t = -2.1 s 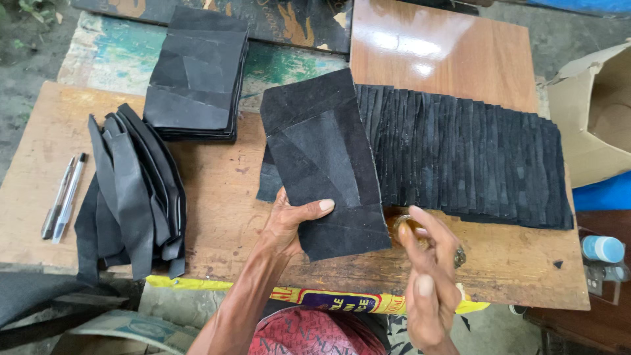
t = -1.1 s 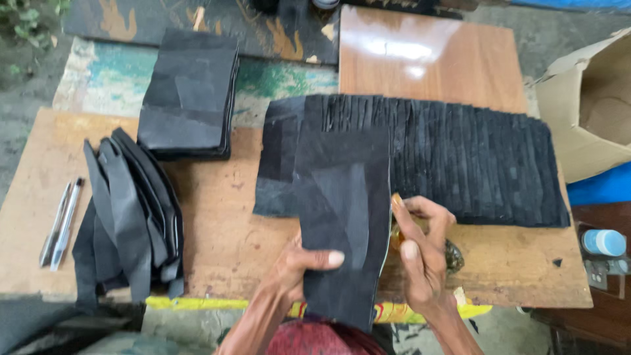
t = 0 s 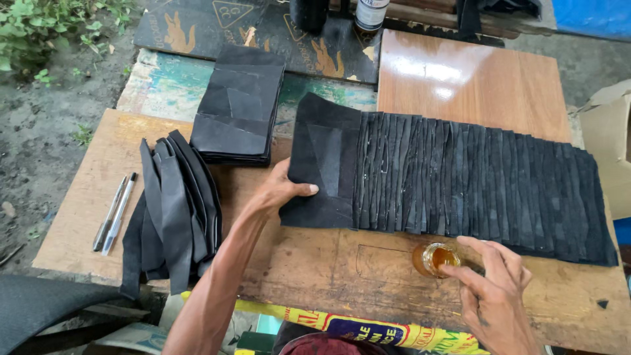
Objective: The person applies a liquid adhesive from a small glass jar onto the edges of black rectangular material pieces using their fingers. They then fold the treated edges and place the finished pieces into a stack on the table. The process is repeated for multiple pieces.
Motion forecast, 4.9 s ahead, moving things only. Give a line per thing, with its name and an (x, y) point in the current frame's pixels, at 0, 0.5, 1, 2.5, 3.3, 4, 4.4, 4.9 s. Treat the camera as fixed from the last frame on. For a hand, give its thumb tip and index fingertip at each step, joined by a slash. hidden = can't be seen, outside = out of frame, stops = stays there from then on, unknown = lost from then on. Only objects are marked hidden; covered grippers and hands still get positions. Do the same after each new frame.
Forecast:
black tapered strip: (175, 209) (175, 209) (163, 175) (389, 282) (387, 268) (395, 264) (402, 266) (400, 246)
left hand: (315, 190)/(315, 166) (292, 187)/(271, 152) (187, 201)/(164, 195) (397, 277)/(397, 222) (396, 267)/(392, 206) (403, 270)/(403, 206) (407, 276)/(409, 213) (409, 247)/(391, 178)
right hand: (468, 290)/(446, 268) (466, 271)/(444, 252) (471, 270)/(448, 248) (424, 261)/(421, 231) (416, 273)/(411, 238) (435, 260)/(427, 221) (436, 255)/(433, 211) (422, 269)/(422, 244)

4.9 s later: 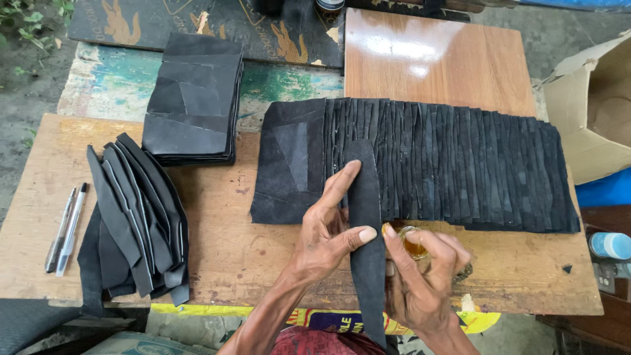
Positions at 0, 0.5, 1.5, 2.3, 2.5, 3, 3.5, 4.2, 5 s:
black tapered strip: (367, 237) (369, 232) (377, 219) (364, 204) (352, 194) (339, 187) (327, 182) (349, 196) (305, 161)
left hand: (377, 236)/(356, 164) (379, 229)/(358, 160) (379, 258)/(370, 187) (377, 247)/(358, 170) (374, 240)/(344, 159) (369, 231)/(329, 147) (355, 221)/(319, 148) (368, 244)/(344, 161) (311, 179)/(307, 135)
right hand: (392, 255)/(390, 232) (413, 266)/(394, 247) (394, 267)/(399, 225) (391, 268)/(389, 230) (389, 275)/(386, 231) (374, 276)/(380, 239) (384, 292)/(379, 257) (395, 272)/(381, 228) (438, 264)/(417, 240)

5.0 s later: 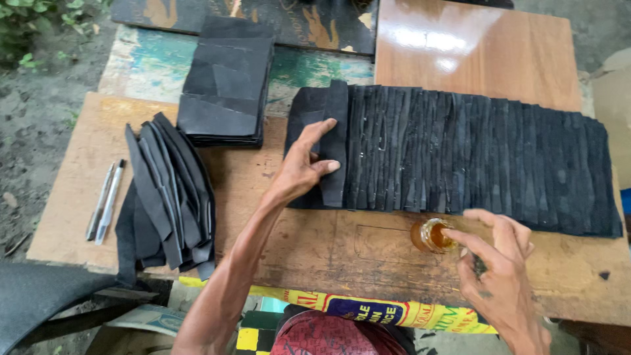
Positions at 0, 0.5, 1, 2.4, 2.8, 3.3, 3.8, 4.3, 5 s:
black patchwork rectangular panel: (227, 79) (227, 79) (223, 66) (410, 245) (389, 262) (390, 265) (387, 262) (377, 249) (376, 224)
left hand: (337, 165)/(336, 120) (323, 156)/(316, 112) (226, 94)/(199, 83) (375, 238)/(375, 202) (376, 253)/(380, 230) (377, 258)/(380, 231) (373, 255)/(376, 228) (369, 238)/(367, 212) (359, 227)/(356, 190)
right hand: (468, 259)/(447, 233) (443, 256)/(423, 221) (467, 261)/(439, 236) (458, 223)/(483, 185) (453, 221)/(464, 187) (456, 219)/(460, 189) (452, 221)/(455, 185) (445, 240)/(441, 204) (453, 253)/(455, 233)

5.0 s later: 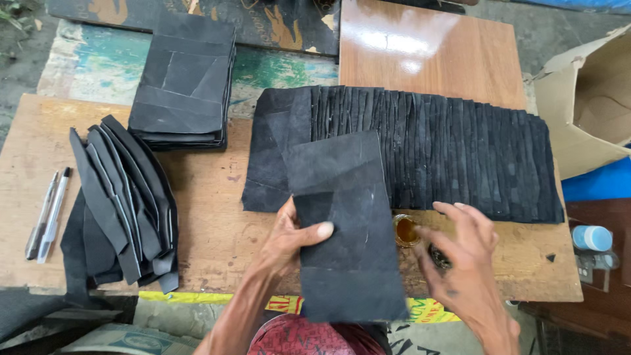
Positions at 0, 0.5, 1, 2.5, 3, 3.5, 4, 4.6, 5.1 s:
black patchwork rectangular panel: (345, 227) (339, 227) (351, 227) (319, 186) (315, 184) (322, 191) (325, 192) (339, 235) (303, 218)
left hand: (330, 230)/(326, 193) (329, 237)/(326, 201) (341, 238)/(342, 215) (320, 209)/(317, 178) (317, 206)/(315, 178) (320, 216)/(318, 180) (323, 217)/(316, 183) (327, 255)/(339, 216) (288, 244)/(289, 209)
right hand: (419, 249)/(420, 231) (426, 251)/(422, 234) (408, 240)/(404, 209) (379, 257)/(382, 231) (396, 287)/(381, 253) (395, 251)/(380, 219) (398, 269)/(380, 234) (406, 241)/(398, 199) (423, 206)/(422, 178)

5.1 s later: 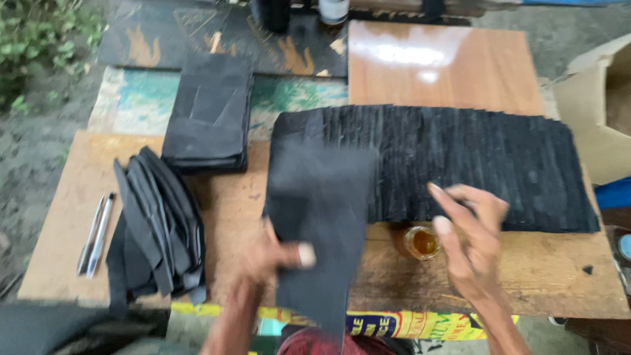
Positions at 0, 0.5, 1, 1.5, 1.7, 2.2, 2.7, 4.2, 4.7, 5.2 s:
black patchwork rectangular panel: (320, 235) (286, 168) (282, 170) (287, 172) stops
black tapered strip: (138, 225) (138, 225) (138, 225) (138, 225) (138, 225) (138, 225) (119, 228) (308, 232) (387, 289) (386, 287)
left hand: (307, 261)/(307, 226) (282, 185)/(277, 153) (281, 187)/(276, 163) (246, 171)/(231, 139) (227, 165)/(239, 121) (191, 153)/(157, 115) (147, 212)/(108, 219) (309, 225)/(321, 215) (389, 281)/(387, 228) (389, 284)/(388, 223)
right hand: (436, 219)/(433, 191) (445, 271)/(423, 250) (443, 268)/(418, 251) (445, 261)/(421, 245) (444, 261)/(422, 245) (449, 255)/(428, 238) (434, 256)/(429, 241) (429, 267)/(412, 253) (415, 245)/(421, 209) (420, 253)/(414, 222)

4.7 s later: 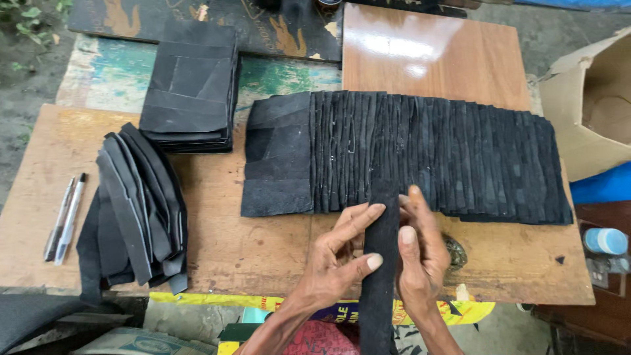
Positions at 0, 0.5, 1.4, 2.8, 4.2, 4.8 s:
black tapered strip: (379, 271) (377, 269) (370, 253) (374, 271) (375, 213) (361, 203)
left hand: (381, 263)/(381, 210) (381, 265)/(382, 206) (374, 243)/(367, 179) (380, 267)/(387, 201) (382, 233)/(368, 165) (372, 218)/(351, 154)
right hand: (408, 228)/(415, 193) (412, 236)/(408, 205) (399, 268)/(397, 231) (413, 223)/(415, 187) (411, 263)/(394, 213) (397, 266)/(386, 224)

